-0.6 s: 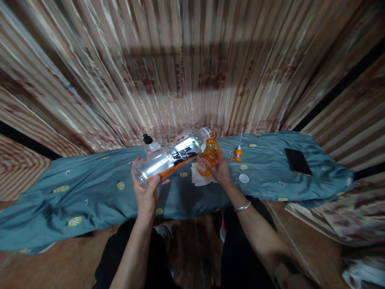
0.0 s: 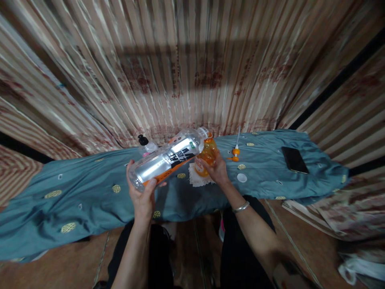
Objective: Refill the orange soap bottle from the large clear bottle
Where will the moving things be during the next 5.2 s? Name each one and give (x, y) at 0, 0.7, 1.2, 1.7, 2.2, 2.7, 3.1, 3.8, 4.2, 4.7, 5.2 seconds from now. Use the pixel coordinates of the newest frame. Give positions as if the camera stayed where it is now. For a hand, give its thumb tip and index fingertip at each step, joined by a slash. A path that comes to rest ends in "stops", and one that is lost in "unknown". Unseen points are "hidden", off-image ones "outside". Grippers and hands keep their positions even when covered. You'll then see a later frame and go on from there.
left hand: (156, 175)/(132, 160) (157, 174)/(139, 165) stops

